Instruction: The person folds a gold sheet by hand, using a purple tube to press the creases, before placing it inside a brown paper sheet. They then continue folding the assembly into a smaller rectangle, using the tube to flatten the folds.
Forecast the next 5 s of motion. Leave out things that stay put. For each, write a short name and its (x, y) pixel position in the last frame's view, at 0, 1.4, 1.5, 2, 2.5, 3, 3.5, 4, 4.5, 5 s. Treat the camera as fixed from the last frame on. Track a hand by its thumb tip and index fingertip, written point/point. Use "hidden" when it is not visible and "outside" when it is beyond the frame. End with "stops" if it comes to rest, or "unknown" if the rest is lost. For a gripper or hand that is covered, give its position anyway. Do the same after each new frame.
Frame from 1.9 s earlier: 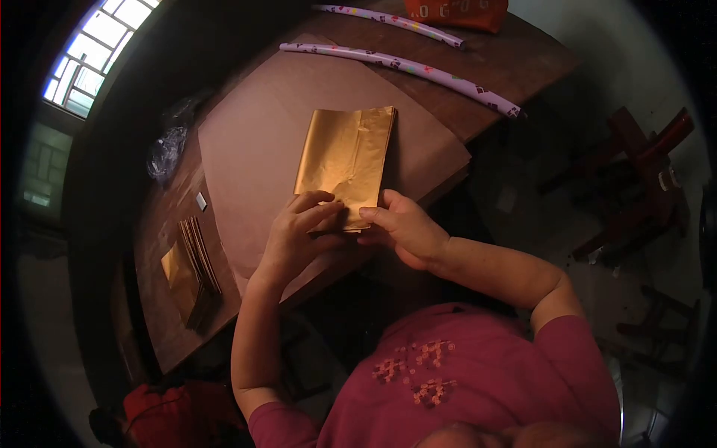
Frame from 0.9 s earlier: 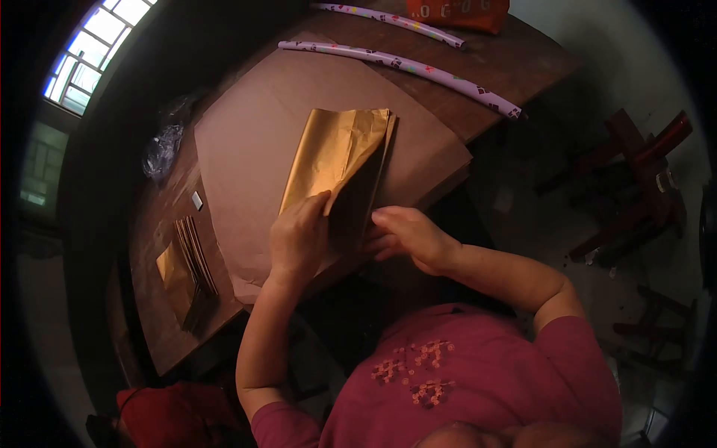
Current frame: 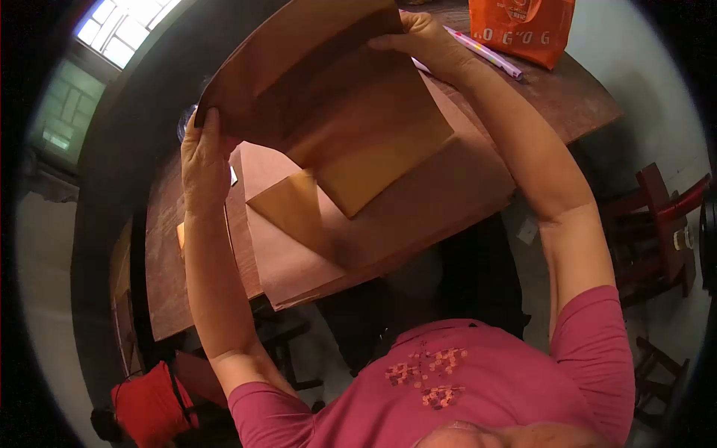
gold foil sheet: (330, 101) (304, 235) (311, 218) (318, 65) (345, 194) (356, 194) (353, 192) (356, 196) (365, 191) (363, 192)
small flat metal blade: (233, 176) (233, 176) (233, 176) (233, 176) (233, 176) (233, 176) (232, 171) (267, 246) (261, 252) (261, 252)
left hand: (212, 112)/(223, 99) (236, 242)/(275, 240) (251, 251)/(274, 246) (284, 291)/(262, 268) (298, 297)/(266, 265) (223, 186)/(223, 182) (234, 176)/(228, 175) (268, 259)/(259, 265) (316, 276)/(310, 224) (322, 267)/(308, 228)
right hand: (368, 47)/(355, 34) (315, 157)/(311, 157) (324, 140)/(317, 137) (354, 7)/outside (399, 183)/(389, 176) (411, 197)/(403, 195) (408, 201)/(401, 195) (410, 204)/(401, 193) (412, 196)/(404, 188) (406, 183)/(400, 181)

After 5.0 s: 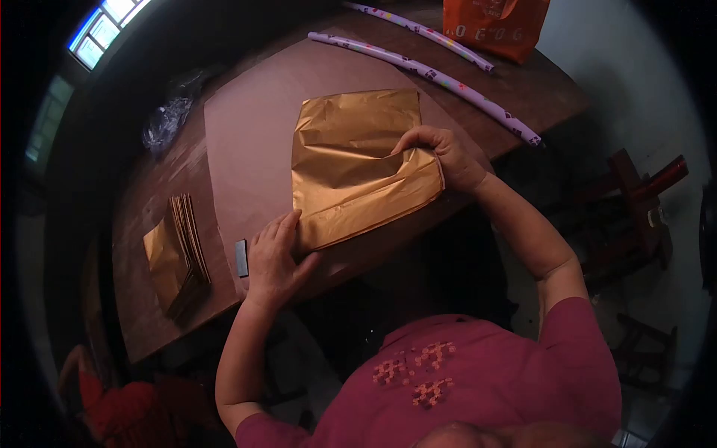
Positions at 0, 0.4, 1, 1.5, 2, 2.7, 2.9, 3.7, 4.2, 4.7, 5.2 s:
gold foil sheet: (361, 168) (363, 168) (362, 165) (370, 191) (356, 173) (338, 175) (338, 175) (330, 178) (332, 178) (333, 172) (340, 165)
left hand: (316, 257)/(299, 214) (311, 254)/(312, 244) (332, 260)/(322, 203) (323, 260)/(335, 240) (298, 191)/(299, 201) (284, 204)/(288, 218) (284, 204)/(290, 215) (280, 212)/(290, 230) (283, 215)/(290, 232) (269, 189)/(261, 193) (337, 199)/(325, 164)
right hand: (406, 157)/(400, 155) (422, 170)/(410, 152) (448, 178)/(433, 163) (448, 196)/(438, 196) (416, 147)/(418, 145) (389, 132)/(396, 133) (390, 133)/(397, 134) (380, 129)/(384, 126) (380, 130)/(382, 126) (378, 130)/(382, 128) (396, 99)/(399, 95)

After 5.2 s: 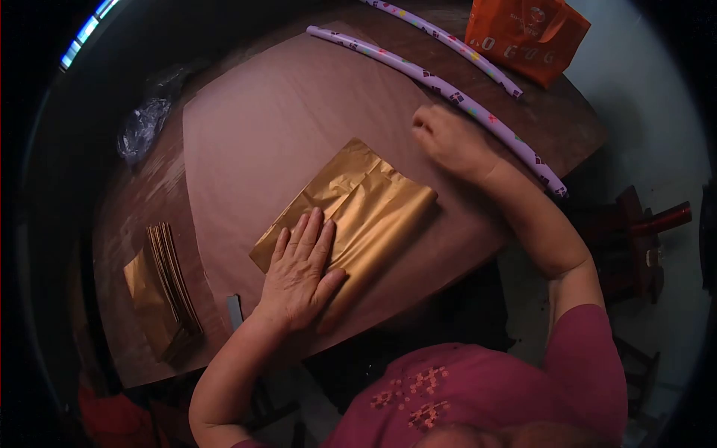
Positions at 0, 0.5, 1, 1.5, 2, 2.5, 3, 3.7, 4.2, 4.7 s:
thicker purple patterned tube: (451, 95) (450, 102) (373, 256) (378, 258) (417, 225) (397, 244) (470, 181) (491, 199) (493, 205) (489, 198)
left hand: (341, 271)/(326, 221) (349, 275)/(324, 220) (357, 284)/(327, 223) (352, 277)/(324, 222) (352, 277)/(325, 220) unknown
right hand: (417, 134)/(420, 126) (456, 116)/(457, 97) (393, 300)/(385, 255) (403, 296)/(394, 255) (443, 258)/(432, 222) (442, 282)/(429, 242) (484, 203)/(481, 170) (511, 219)/(509, 189) (513, 234)/(517, 200) (511, 232)/(512, 198)

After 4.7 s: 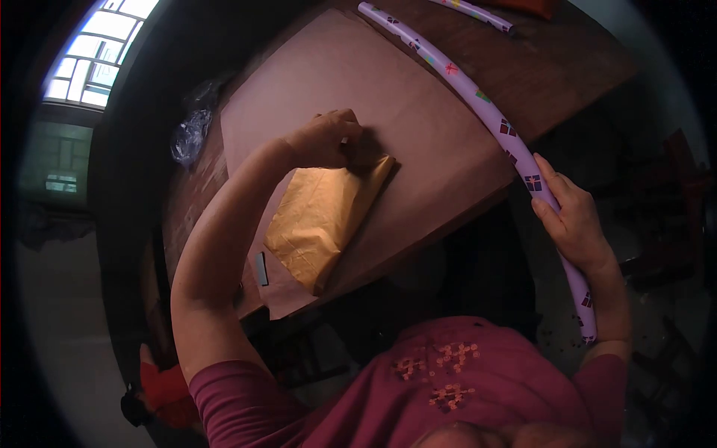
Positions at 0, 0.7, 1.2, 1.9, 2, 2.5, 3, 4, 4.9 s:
gold foil sheet: (325, 213) (346, 156) (419, 123) (381, 119) (370, 133) (374, 156) (353, 178) (366, 178) (329, 199)
thicker purple patterned tube: (521, 159) (522, 147) (476, 160) (510, 141) (500, 147) (460, 169) (477, 136) (504, 62) hidden
left hand: (352, 157)/(359, 137) (292, 172)/(284, 174) (315, 175)/(301, 160) (354, 166)/(338, 161) (347, 159)/(330, 154) (362, 177)/(345, 141) (345, 201)/(329, 165) (354, 127)/(340, 98) (223, 211)/(236, 178)
right hand: (540, 200)/(537, 155) (544, 197)/(543, 148) (500, 204)/(490, 145) (530, 188)/(530, 136) (522, 194)/(518, 141) (479, 196)/(460, 150) (515, 182)/(496, 131) (516, 85)/(507, 53) (208, 189)/(220, 153)

